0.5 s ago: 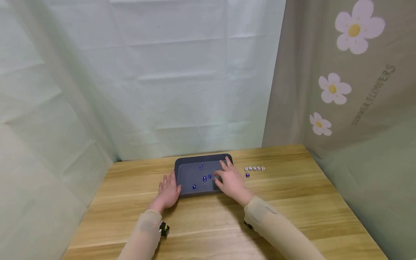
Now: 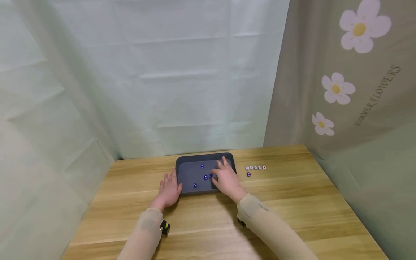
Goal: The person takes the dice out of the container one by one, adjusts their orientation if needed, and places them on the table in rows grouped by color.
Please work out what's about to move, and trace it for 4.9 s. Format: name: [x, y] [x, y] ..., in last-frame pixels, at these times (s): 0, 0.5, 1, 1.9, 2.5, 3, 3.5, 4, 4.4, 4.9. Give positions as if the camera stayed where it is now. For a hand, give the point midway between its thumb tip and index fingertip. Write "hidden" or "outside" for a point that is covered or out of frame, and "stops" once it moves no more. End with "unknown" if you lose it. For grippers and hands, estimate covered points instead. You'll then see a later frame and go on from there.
blue die: [205, 177] [206, 177] [206, 177] [207, 178] [207, 176] [223, 169] [246, 167] [254, 171] stops
right hand: [205, 177] [199, 178] [199, 178] [201, 180] [201, 177] [216, 170] [239, 168] [247, 172] stops

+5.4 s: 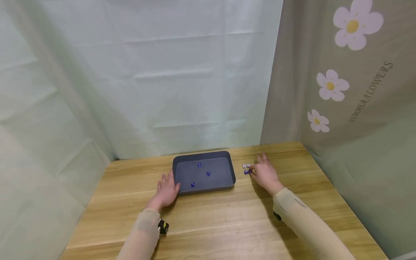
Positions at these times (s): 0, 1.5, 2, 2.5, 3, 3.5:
right hand: [245, 173] [246, 169] [239, 168] [227, 170] [212, 174] [199, 179]

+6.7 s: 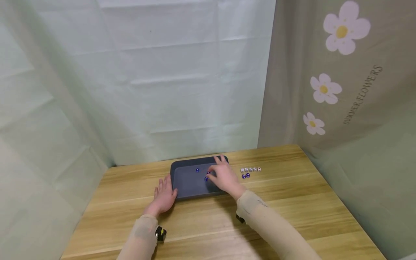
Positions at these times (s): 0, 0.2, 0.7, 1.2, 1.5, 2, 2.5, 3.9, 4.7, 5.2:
blue die: [209, 173] [221, 169] [248, 169] [256, 172] [255, 171] [253, 173] [252, 173] hidden [252, 174] [252, 174]
right hand: [200, 175] [213, 171] [241, 169] [249, 173] [247, 173] [246, 175] [246, 175] [238, 170] [208, 176] [198, 179]

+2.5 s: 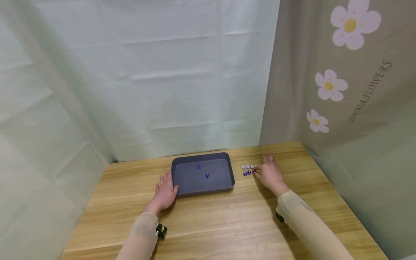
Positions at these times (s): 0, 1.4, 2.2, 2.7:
right hand: [247, 173] [239, 168] [209, 173] [199, 176]

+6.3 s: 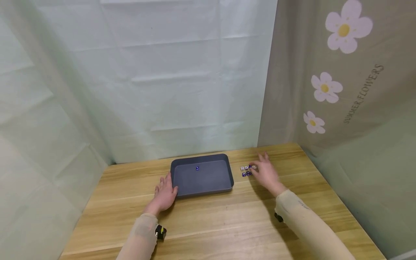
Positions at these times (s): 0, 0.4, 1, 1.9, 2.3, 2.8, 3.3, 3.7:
right hand: [243, 168] [250, 169] [250, 174] [250, 174] [250, 174] [248, 169] [216, 167] [197, 170]

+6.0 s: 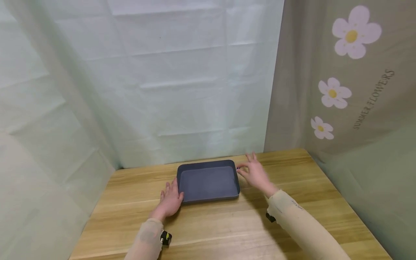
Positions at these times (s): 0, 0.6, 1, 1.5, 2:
blue die: [239, 168] [267, 173] [269, 176] [267, 178] [266, 178]
right hand: [230, 170] [259, 174] [261, 179] stops

